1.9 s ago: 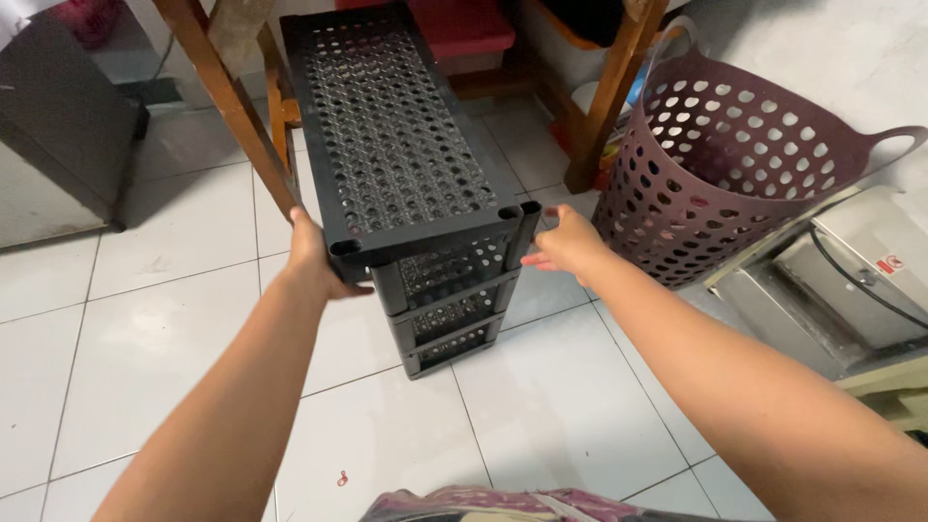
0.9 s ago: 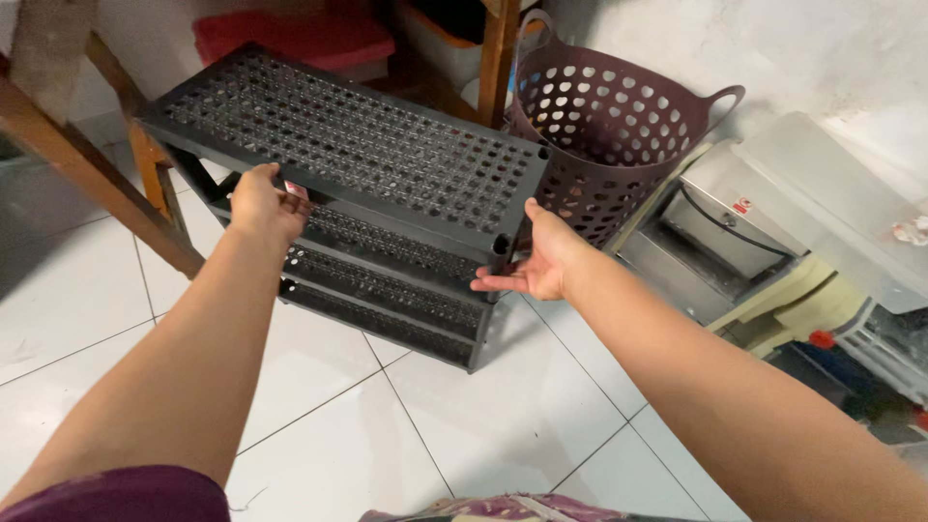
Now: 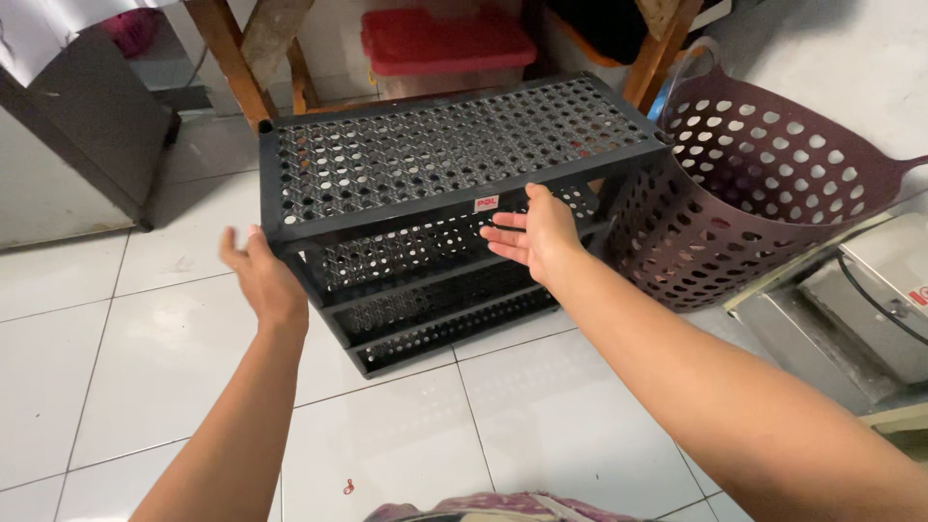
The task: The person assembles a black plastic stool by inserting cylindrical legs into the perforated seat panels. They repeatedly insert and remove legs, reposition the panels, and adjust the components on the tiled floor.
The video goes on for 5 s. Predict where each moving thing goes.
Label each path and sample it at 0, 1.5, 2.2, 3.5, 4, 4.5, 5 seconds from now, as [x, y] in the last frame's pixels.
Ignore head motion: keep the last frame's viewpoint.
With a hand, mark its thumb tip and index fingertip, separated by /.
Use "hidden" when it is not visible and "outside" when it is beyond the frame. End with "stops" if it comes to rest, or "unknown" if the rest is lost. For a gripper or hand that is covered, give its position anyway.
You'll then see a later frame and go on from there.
black plastic tiered rack: [442, 261] [470, 257] [478, 256] [481, 255] [493, 255] [495, 242] [485, 246]
black perforated shelf panel: [457, 152] [509, 141] [517, 136] [516, 135] [537, 129] [506, 122] [478, 127]
left hand: [251, 226]/[258, 218] [495, 292]/[466, 271] [508, 271]/[475, 268] [500, 274]/[487, 258] [354, 154]/[380, 164] [392, 200]/[410, 205] [445, 236]/[436, 230]
right hand: [532, 198]/[527, 204] [500, 195]/[489, 219] [516, 178]/[505, 210] [500, 195]/[483, 258] [505, 202]/[473, 253] [568, 159]/[549, 187] [619, 154]/[591, 170]

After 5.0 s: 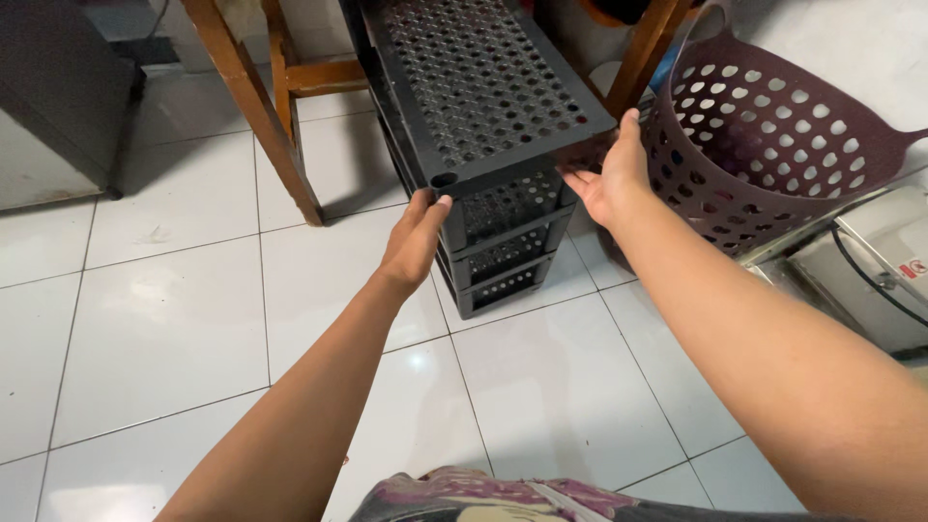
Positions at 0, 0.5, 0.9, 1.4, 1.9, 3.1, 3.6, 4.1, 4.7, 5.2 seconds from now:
black plastic tiered rack: [486, 210] [499, 198] [498, 198] [501, 210] [502, 201] [489, 224] [485, 204] [485, 206] [486, 199] [458, 201]
black perforated shelf panel: [478, 80] [540, 82] [547, 90] [556, 98] [555, 100] [555, 88] [534, 97] [545, 88] [569, 85] [656, 31]
left hand: [443, 200]/[434, 194] [517, 205]/[496, 189] [519, 225]/[502, 209] [510, 223]/[521, 215] [523, 230]/[491, 214] [509, 237]/[517, 150] [496, 249]/[483, 218] [533, 233]/[501, 242] [519, 235]/[502, 230] [407, 236]/[378, 219]
right hand: [631, 110]/[600, 129] [547, 161]/[534, 189] [556, 165]/[534, 195] [565, 188]/[537, 213] [515, 243]/[510, 236] [473, 243]/[476, 246] [532, 193]/[527, 223] [553, 167]/[538, 208] [586, 158]/[591, 180] [754, 61]/[716, 75]

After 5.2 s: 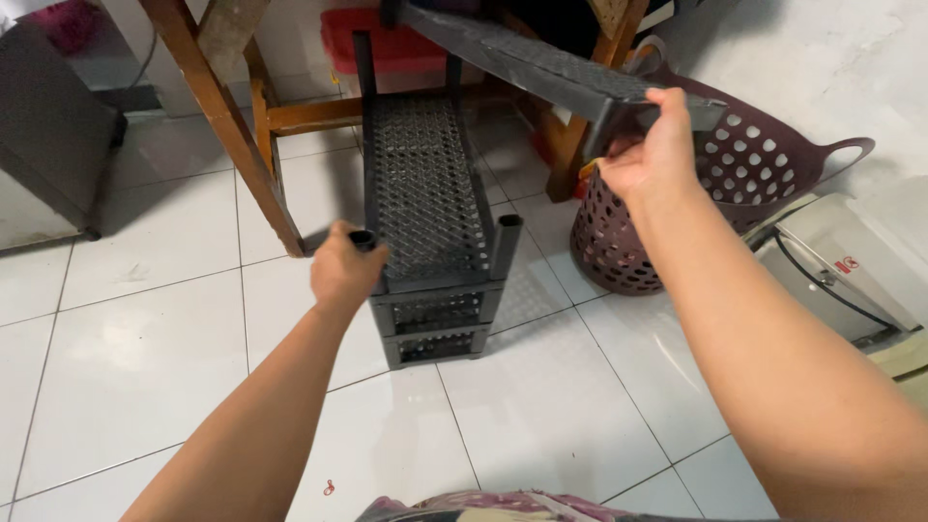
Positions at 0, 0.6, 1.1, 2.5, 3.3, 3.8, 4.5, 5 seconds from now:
black plastic tiered rack: [426, 218] [397, 222] [396, 207] [358, 221] [307, 310] [294, 320] stops
black perforated shelf panel: [558, 70] [622, 191] [658, 285] [488, 267] stops
black plastic tube leg: [454, 70] [454, 70] [454, 70] [454, 70] [474, 225] [483, 243] [470, 244] [469, 244]
left hand: [383, 251]/[356, 238] [347, 173]/[327, 153] [471, 272]/[464, 247] [365, 309]/[357, 257] [382, 347]/[358, 289] [492, 305]/[484, 267] [485, 305]/[484, 269] [484, 304]/[484, 267]
right hand: [652, 89]/[628, 102] [699, 247]/[673, 237] [654, 311]/[644, 313] [590, 310]/[591, 297] [477, 244]/[487, 234] [481, 270]/[501, 272] [479, 273]/[492, 278] [480, 276]/[487, 275]

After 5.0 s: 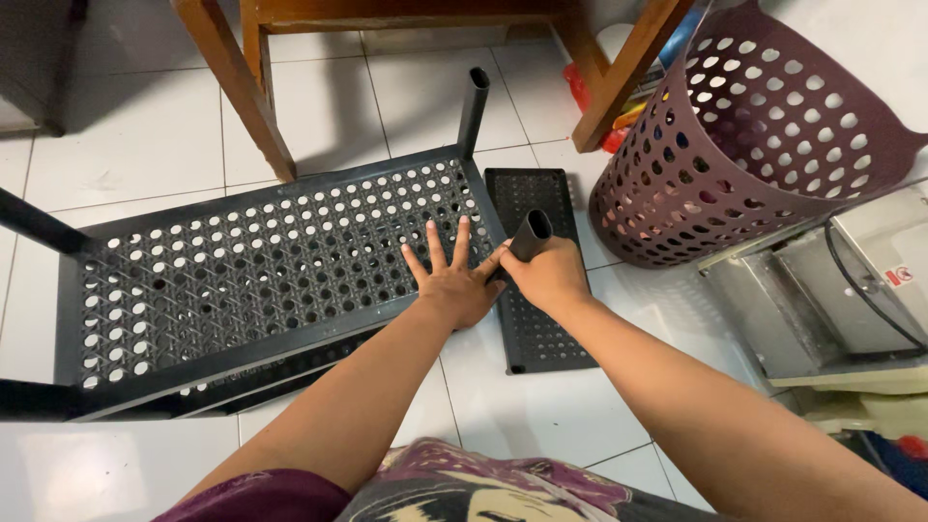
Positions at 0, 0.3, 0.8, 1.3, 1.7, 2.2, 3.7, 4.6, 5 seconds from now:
black plastic tiered rack: [276, 276] [278, 276] [262, 278] [286, 266] [308, 268] [312, 265] [318, 287] [298, 295] [298, 295]
black plastic tube leg: [525, 244] [537, 234] [577, 134] [614, 245] [593, 338] [601, 332] [536, 413] stops
black plastic tube leg: [473, 113] [473, 113] [473, 113] [473, 113] [473, 113] [473, 113] [473, 113] [528, 197] [524, 197]
left hand: [504, 285]/[507, 240] [503, 286]/[505, 243] [498, 289]/[504, 249] [515, 302]/[500, 241] [539, 290]/[498, 225] [535, 308]/[503, 229] [516, 306]/[504, 243] [512, 300]/[497, 228] unknown
right hand: [502, 251]/[510, 250] [507, 247]/[511, 248] [542, 162]/[553, 161] [600, 240]/[600, 247] [596, 331]/[590, 336] [612, 332]/[608, 334] [527, 251]/[547, 234] [503, 216]/[522, 219] [504, 218]/[524, 221]

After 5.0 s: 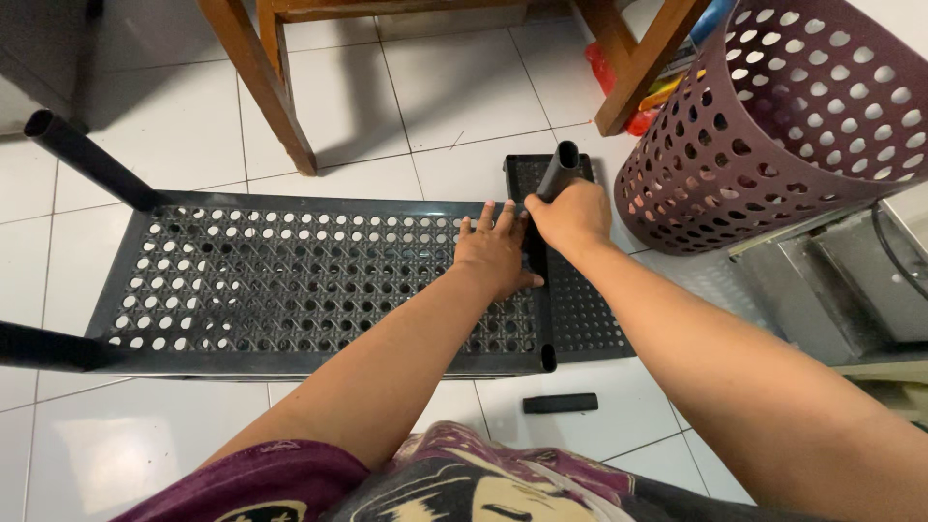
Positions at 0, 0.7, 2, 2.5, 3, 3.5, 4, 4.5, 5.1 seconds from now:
black plastic tiered rack: [328, 284] [327, 283] [355, 278] [377, 265] [387, 266] [395, 266] [471, 256] [561, 247] [588, 250]
black plastic tube leg: [554, 175] [561, 173] [574, 140] [636, 328] [667, 437] stops
right hand: [531, 199]/[551, 202] [538, 194]/[552, 202] [564, 139]/[563, 149] [630, 317]/[623, 319] [655, 317]/[648, 326] [578, 253]/[579, 270] [660, 284]/[659, 308] [734, 305]/[724, 322] [762, 297]/[800, 311]

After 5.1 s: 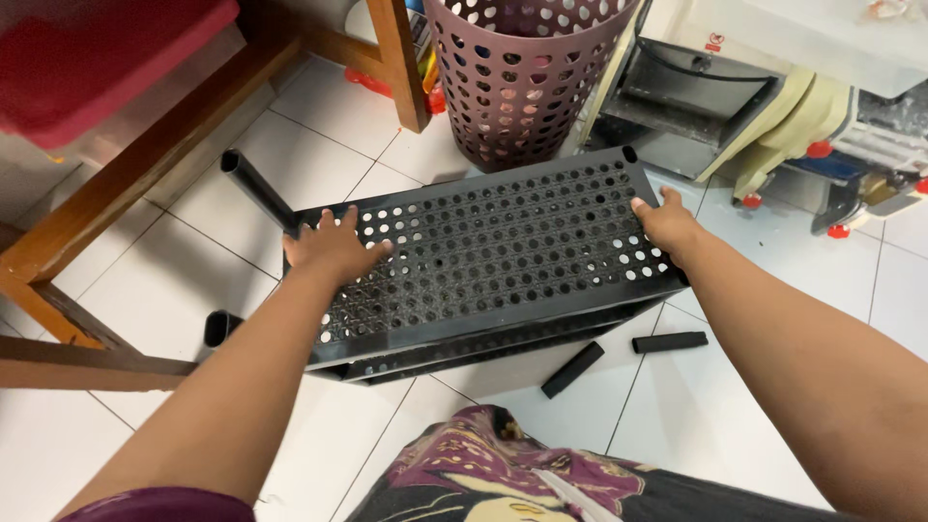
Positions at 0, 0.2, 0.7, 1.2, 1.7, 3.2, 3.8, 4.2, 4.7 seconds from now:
black plastic tiered rack: [478, 264] [478, 268] [471, 275] [478, 267] [457, 243] [471, 249] [460, 241] [469, 239] [444, 253]
left hand: [393, 246]/[350, 207] [335, 286]/[293, 258] [220, 312]/[231, 330] [290, 353]/[278, 325] [259, 270]/[261, 293] [285, 317]/[281, 327] [280, 320]/[286, 327] [278, 319]/[277, 328] [257, 325]/[272, 324]
right hand: [632, 199]/[667, 186] [632, 204]/[671, 179] [504, 220]/[517, 189] [318, 348]/[283, 289] [322, 350]/[300, 272] [220, 337]/[256, 289] [237, 320]/[261, 301] stops

